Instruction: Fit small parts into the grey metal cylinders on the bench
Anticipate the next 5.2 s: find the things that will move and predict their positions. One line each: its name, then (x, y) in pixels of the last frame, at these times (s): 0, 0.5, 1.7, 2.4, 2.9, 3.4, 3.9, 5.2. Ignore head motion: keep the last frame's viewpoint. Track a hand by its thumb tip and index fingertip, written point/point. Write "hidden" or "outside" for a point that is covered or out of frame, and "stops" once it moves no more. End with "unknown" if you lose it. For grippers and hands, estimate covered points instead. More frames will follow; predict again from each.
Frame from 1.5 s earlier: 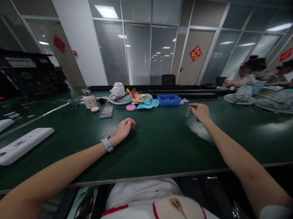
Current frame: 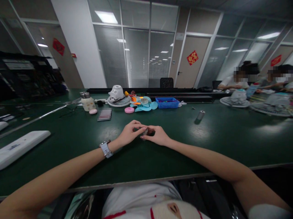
short grey metal cylinder: (145, 132) (144, 132) (181, 115) (181, 115) (181, 115) (181, 115) (146, 131) (186, 115)
left hand: (145, 128)/(147, 127) (141, 121)/(142, 122) (133, 121)/(132, 122) (134, 121)/(132, 122) (134, 121)/(133, 123) (134, 122)/(133, 123) (145, 129)/(147, 124) (136, 123)/(137, 124)
right hand: (142, 138)/(141, 132) (142, 138)/(141, 131) (140, 138)/(133, 133) (185, 110)/(182, 105) (183, 111)/(179, 108) (178, 116)/(181, 114) (143, 136)/(143, 130) (182, 115)/(186, 115)

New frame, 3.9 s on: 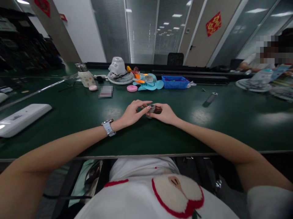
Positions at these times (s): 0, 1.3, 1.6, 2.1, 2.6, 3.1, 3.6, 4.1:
short grey metal cylinder: (151, 111) (195, 96) stops
left hand: (149, 108)/(151, 103) (140, 102)/(140, 103) (138, 100)/(138, 102) (139, 100)/(138, 103) (139, 101)/(138, 104) (139, 101)/(139, 104) (140, 96)/(139, 97) (143, 79)/(142, 81)
right hand: (147, 115)/(147, 109) (191, 97)/(194, 97) (177, 93)/(184, 83) (146, 115)/(140, 114) (197, 90)/(192, 85) (198, 92)/(194, 88) (193, 92)/(196, 87) (194, 94)/(201, 89)

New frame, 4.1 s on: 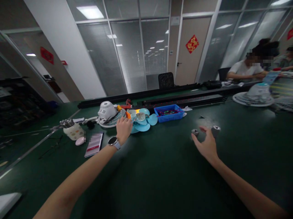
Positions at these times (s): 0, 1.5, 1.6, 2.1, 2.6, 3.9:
short grey metal cylinder: (195, 134) (195, 134) (192, 135) (143, 165) (143, 168) (196, 152)
translucent grey fan blade: (139, 116) (154, 121) stops
left hand: (133, 123)/(133, 123) (134, 142)/(127, 141) (133, 152)/(127, 152) (140, 165)/(145, 157) (142, 165)/(144, 161) (118, 158)/(125, 163)
right hand: (193, 134)/(199, 126) (192, 135)/(194, 132) (187, 137)/(190, 132) (141, 173)/(141, 161) (141, 176)/(144, 164) (156, 170)/(155, 155)

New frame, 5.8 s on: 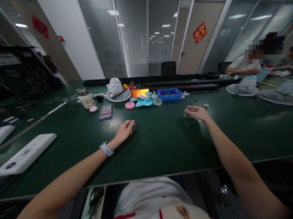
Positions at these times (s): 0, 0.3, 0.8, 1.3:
short grey metal cylinder: (187, 112) (177, 115) (147, 131) (161, 119)
left hand: (134, 122)/(135, 126) (138, 125)/(138, 125) (145, 128)/(147, 126) (141, 130)/(141, 125)
right hand: (185, 111)/(187, 109) (174, 117)/(174, 115) (144, 138)/(143, 131) (158, 122)/(159, 118)

